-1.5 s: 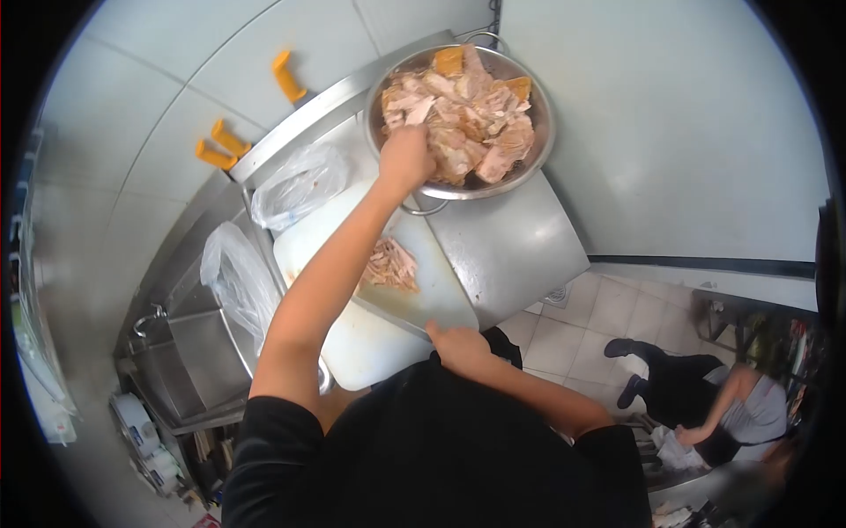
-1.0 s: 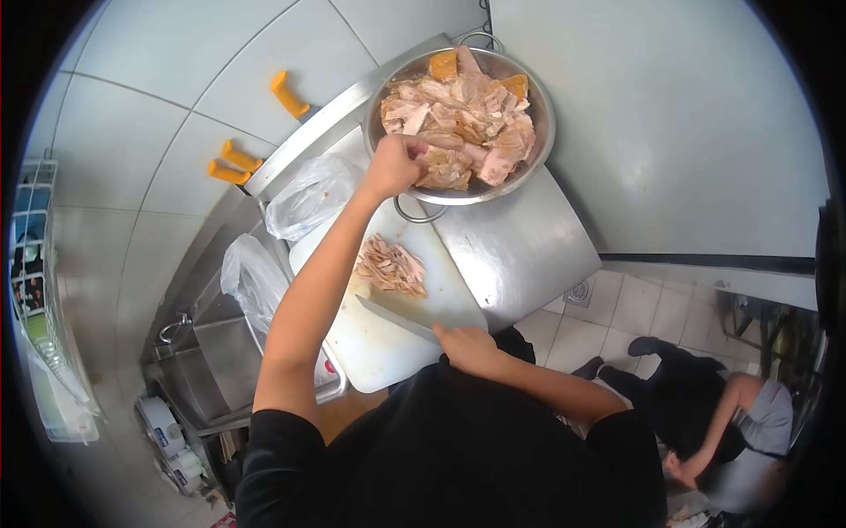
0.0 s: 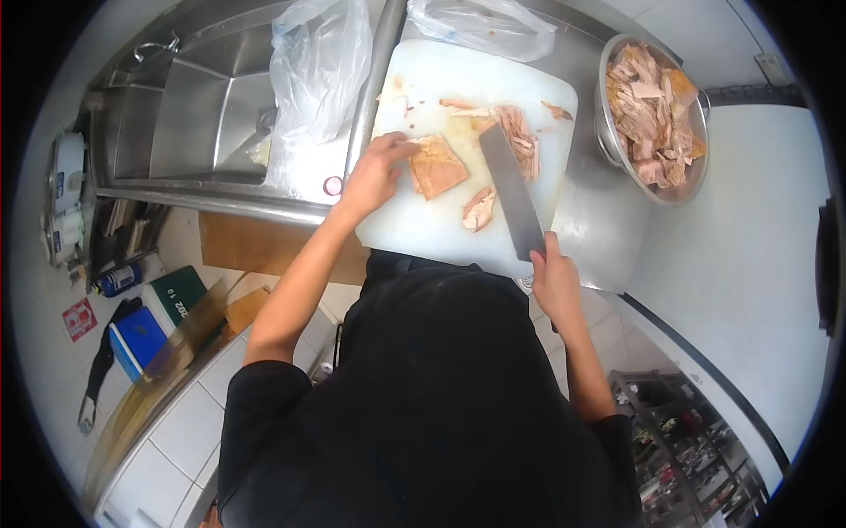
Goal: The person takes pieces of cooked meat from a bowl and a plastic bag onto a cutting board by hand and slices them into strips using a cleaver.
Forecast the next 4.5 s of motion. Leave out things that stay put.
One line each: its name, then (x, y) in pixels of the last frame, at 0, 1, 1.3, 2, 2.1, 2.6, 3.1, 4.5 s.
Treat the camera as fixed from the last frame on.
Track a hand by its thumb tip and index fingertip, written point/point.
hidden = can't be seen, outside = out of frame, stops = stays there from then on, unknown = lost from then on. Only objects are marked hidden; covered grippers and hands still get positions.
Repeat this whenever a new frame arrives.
steel cleaver: (513, 193) (484, 167) (473, 186) (507, 173) (512, 161) (510, 156) (481, 162) (449, 176)
flat brown-skinned meat piece: (436, 166) (447, 176) (445, 180) (442, 178) (442, 179) (444, 177) (446, 178) (444, 213)
left hand: (398, 168)/(414, 147) (418, 176)/(429, 162) (418, 174)/(428, 160) (414, 179)/(421, 169) (414, 177)/(420, 168) (407, 180)/(413, 168) (413, 181)/(419, 167) (425, 198)/(440, 191)
right hand: (533, 255)/(541, 237) (514, 242)/(521, 227) (508, 234)/(512, 222) (534, 252)/(545, 237) (530, 249)/(543, 234) (523, 248)/(535, 236) (503, 248)/(513, 229) (474, 241)/(481, 210)

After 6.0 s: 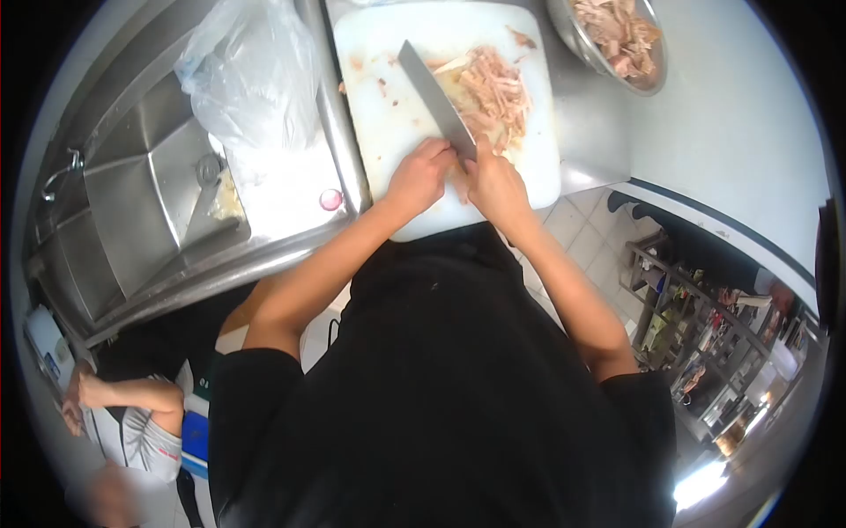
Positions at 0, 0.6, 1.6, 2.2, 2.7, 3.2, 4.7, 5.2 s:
steel cleaver: (439, 103) (461, 150) (498, 81) (530, 136) (533, 131) (518, 137) (456, 125) (467, 132)
small pink meat piece: hidden hidden hidden hidden (619, 17) (528, 98) (478, 165) (475, 161)
pile of meat strips: (492, 92) (492, 92) (505, 63) (490, 72) stops
left hand: (441, 169)/(456, 158) (432, 163)/(443, 154) (364, 122)/(363, 98) (626, 31)/(636, 23) (614, 41)/(624, 36) (531, 94)/(548, 79) (456, 174)/(471, 160) (455, 172)/(470, 160)
right hand: (474, 171)/(481, 143) (494, 215)/(500, 187) (551, 126)/(552, 113) (565, 183)/(562, 173) (562, 175)/(558, 166) (557, 171)/(551, 155) (507, 177)/(506, 157) (517, 179)/(519, 158)

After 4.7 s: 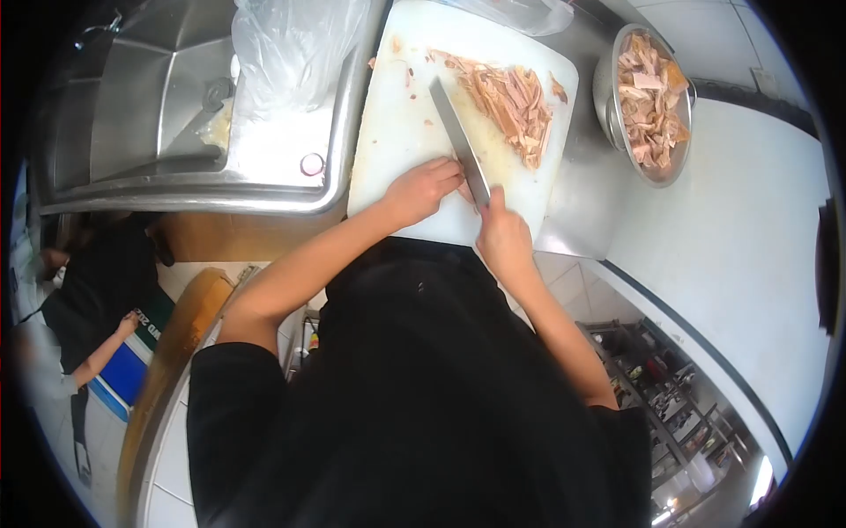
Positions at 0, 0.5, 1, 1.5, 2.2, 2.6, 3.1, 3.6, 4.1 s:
steel cleaver: (460, 143) (468, 151) (453, 127) (480, 207) (532, 182) (551, 194) (545, 194) (539, 184) (530, 180)
long meat slab with brown skin: (644, 152) (644, 152) (644, 152) (644, 152) (644, 152) (645, 154) (644, 154) (661, 143) (634, 60)
left hand: (440, 189)/(460, 182) (440, 187)/(460, 180) (435, 186)/(456, 181) (337, 186)/(352, 171) (504, 36)/(527, 22) (644, 165)/(643, 150) (654, 162)/(635, 148) (673, 148)/(658, 136) (646, 80)/(627, 65)
right hand: (488, 211)/(495, 192) (498, 215)/(508, 196) (472, 196)/(485, 181) (528, 252)/(533, 236) (558, 239)/(561, 225) (557, 236)/(560, 223) (551, 223)/(552, 221) (550, 226)/(549, 220) (554, 223)/(551, 209)

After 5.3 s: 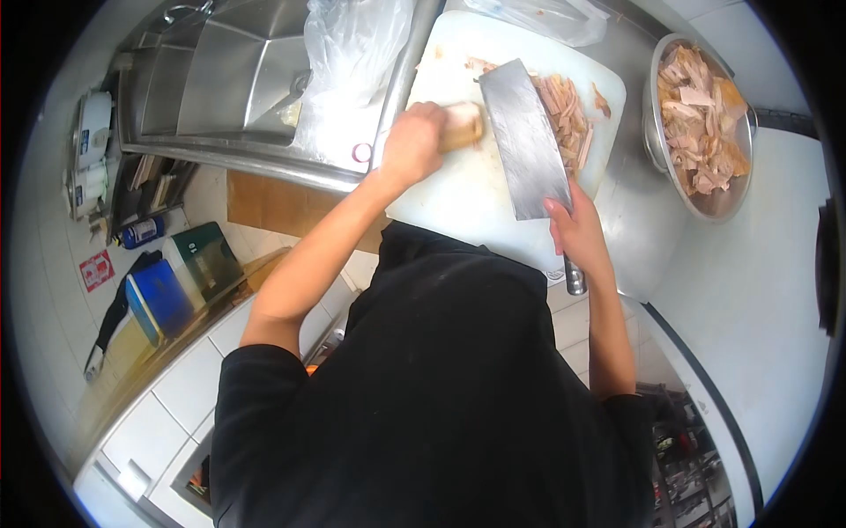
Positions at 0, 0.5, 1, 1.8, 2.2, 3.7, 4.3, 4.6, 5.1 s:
steel cleaver: (525, 140) (527, 168) (525, 172) (492, 115) (502, 155) (469, 118) (466, 152) (461, 139) (471, 140)
long meat slab with brown skin: (447, 127) (453, 137) (453, 137) (447, 137) (446, 138) (435, 137) (440, 144) (438, 133) (455, 115)
left hand: (433, 138)/(441, 119) (444, 147)/(459, 129) (445, 147)/(459, 128) (443, 145)/(456, 127) (418, 141)/(429, 123) (397, 143)/(397, 127) (401, 141)/(408, 130) (399, 140)/(406, 130) (456, 133)/(456, 112)
right hand: (547, 202)/(550, 178) (546, 223)/(544, 212) (546, 224)/(542, 214) (508, 161)/(507, 156) (517, 205)/(515, 195) (480, 167)/(480, 163) (478, 200)/(476, 199) (473, 181)/(474, 185) (472, 186)/(474, 180)

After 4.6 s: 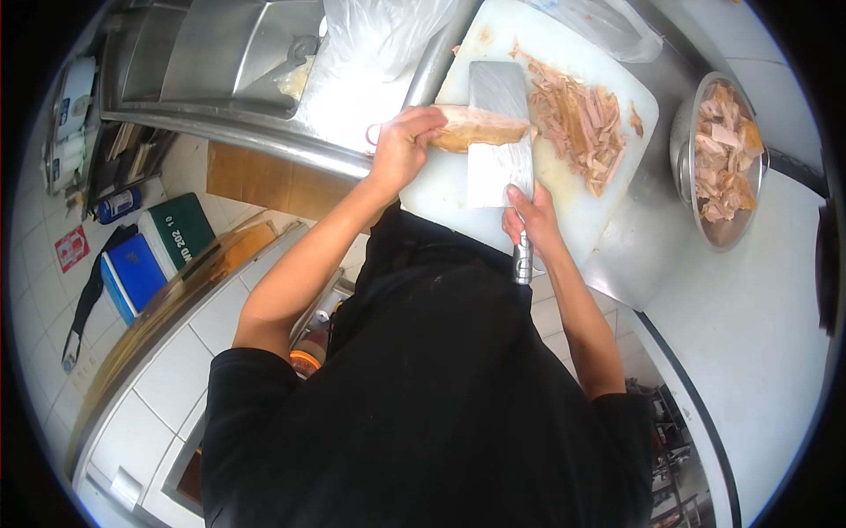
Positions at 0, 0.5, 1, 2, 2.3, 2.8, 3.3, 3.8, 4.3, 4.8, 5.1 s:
steel cleaver: (500, 139) (512, 142) (557, 154) (504, 167) (500, 171) (603, 260) (581, 247) (561, 263) (578, 237) (553, 231) (634, 298)
long meat slab with brown skin: (476, 128) (499, 112) (577, 142) (513, 144) (510, 161) (516, 198) (533, 182) (519, 226) (513, 218) (523, 215) (525, 213)
thin pale meat slice: hidden hidden (484, 131) (483, 184) (479, 186) (481, 109) stops
left hand: (432, 130)/(442, 120) (499, 133)/(500, 109) (473, 153)/(475, 127) (461, 203)/(470, 187) (455, 190)/(462, 177) (476, 152)/(518, 141) (500, 207)/(496, 187) (484, 256)/(504, 224) (481, 235)/(489, 213) (479, 241)/(492, 218) (477, 234)/(491, 216)
right hand: (509, 186)/(506, 188) (507, 191)/(507, 183) (561, 241)/(571, 221) (520, 239)/(531, 228) (517, 239)/(526, 229) (578, 322)/(584, 323) (578, 319)/(584, 314) (565, 332)/(571, 325) (575, 303)/(587, 296) (552, 298)/(568, 288) (555, 321)/(564, 320)

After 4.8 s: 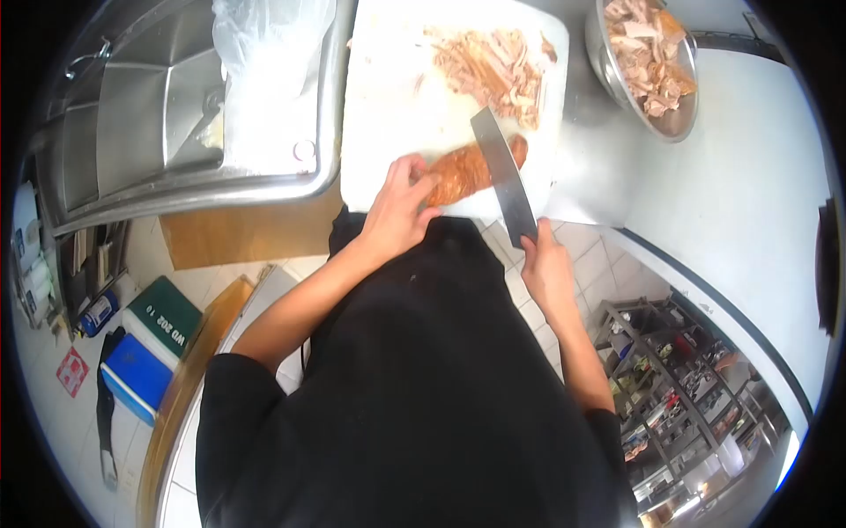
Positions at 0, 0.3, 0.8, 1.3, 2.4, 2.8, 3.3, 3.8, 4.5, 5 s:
steel cleaver: (504, 178) (607, 211) (598, 151) (505, 153) (489, 195) (399, 85) (433, 83) (505, 154) (558, 157) (506, 147)
long meat slab with brown skin: (465, 172) (467, 169) (469, 166) (459, 170) (490, 153) (336, 50) outside outside outside outside
thin pale meat slice: (394, 87) (394, 87) (394, 87) (394, 87) (394, 87) (394, 87) (394, 87) (394, 87) (394, 87) (436, 124)
large clear plastic bag: (271, 55) (271, 55) (271, 55) (271, 55) (271, 55) (271, 55) (271, 55) (266, 1) outside (291, 6)
left hand: (434, 214)/(436, 186) (429, 207)/(436, 185) (431, 196)/(435, 177) (419, 196)/(417, 182) (435, 181)/(506, 142) (337, 125)/(332, 11) (273, 60)/(280, 20) (256, 49)/(265, 28) outside (405, 121)/(420, 104)
right hand: (527, 243)/(539, 228) (537, 263)/(546, 259) (559, 260)/(568, 250) (513, 241)/(525, 231) (482, 239)/(482, 226) (412, 163)/(420, 134) (461, 172)/(474, 146) (514, 227)/(518, 221) (572, 232)/(576, 220) (535, 214)/(542, 206)

